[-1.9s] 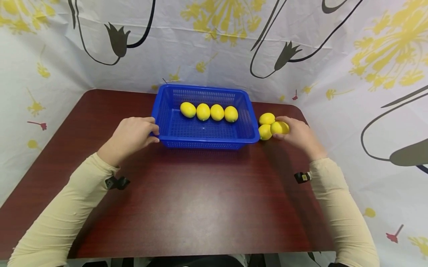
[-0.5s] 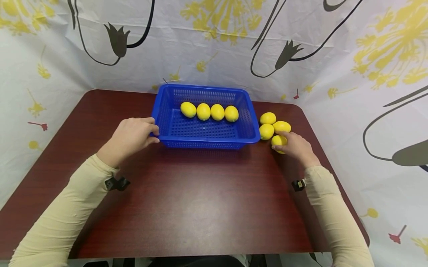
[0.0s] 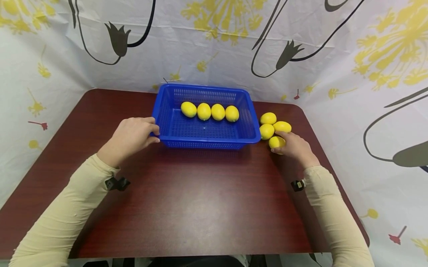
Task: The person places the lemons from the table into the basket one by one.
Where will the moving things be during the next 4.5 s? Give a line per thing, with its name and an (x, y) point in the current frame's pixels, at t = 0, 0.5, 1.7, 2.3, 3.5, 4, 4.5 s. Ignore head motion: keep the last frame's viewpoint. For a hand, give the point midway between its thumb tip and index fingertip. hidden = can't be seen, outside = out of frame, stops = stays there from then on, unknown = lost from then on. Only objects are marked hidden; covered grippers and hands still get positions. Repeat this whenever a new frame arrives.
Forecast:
yellow lemon: (278, 144) (280, 143) (284, 144) (285, 144) (292, 113) (281, 105) (266, 97)
right hand: (277, 140) (282, 137) (286, 145) (288, 147) (295, 115) (284, 108) (267, 99)

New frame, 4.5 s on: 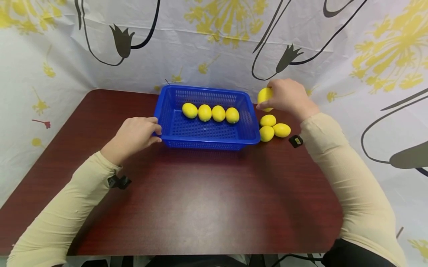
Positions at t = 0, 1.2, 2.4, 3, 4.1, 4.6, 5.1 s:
yellow lemon: (265, 99) (239, 96) (218, 100) (210, 100) (191, 104) (185, 105) (179, 110)
right hand: (267, 101) (241, 99) (220, 102) (213, 103) (193, 106) (186, 107) (181, 112)

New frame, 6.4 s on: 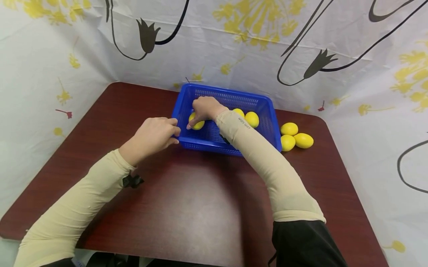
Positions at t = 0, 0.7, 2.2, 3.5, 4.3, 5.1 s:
right hand: (197, 121) (197, 123) (200, 114) (212, 98) (216, 100) (238, 97)

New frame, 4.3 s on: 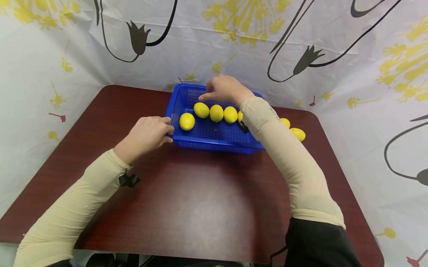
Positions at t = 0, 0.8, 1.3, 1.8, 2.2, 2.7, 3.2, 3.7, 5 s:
right hand: (208, 99) (229, 94) (240, 95) (251, 94) (263, 97) (276, 104) (281, 116) (282, 126) (280, 137)

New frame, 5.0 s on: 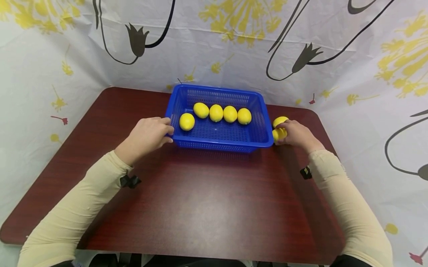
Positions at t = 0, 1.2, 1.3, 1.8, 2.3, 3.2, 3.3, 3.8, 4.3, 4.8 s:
yellow lemon: (280, 136) (278, 137) (278, 136) (281, 133) (284, 128) (286, 113) (285, 112) (277, 108) (262, 105) (246, 104)
right hand: (280, 136) (280, 137) (280, 136) (284, 133) (288, 128) (289, 113) (288, 113) (278, 108) (263, 104) (247, 104)

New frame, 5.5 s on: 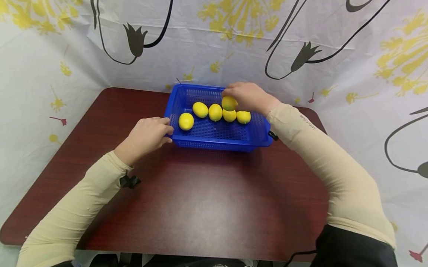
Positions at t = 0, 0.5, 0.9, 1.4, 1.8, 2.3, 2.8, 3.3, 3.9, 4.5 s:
yellow lemon: (229, 102) (221, 101) (214, 102) (209, 105) (206, 110) (202, 113) (202, 116) (201, 119) (201, 120) (201, 123)
right hand: (232, 104) (223, 104) (218, 104) (211, 106) (208, 109) (205, 111) (205, 115) (206, 118) (206, 120) (206, 122)

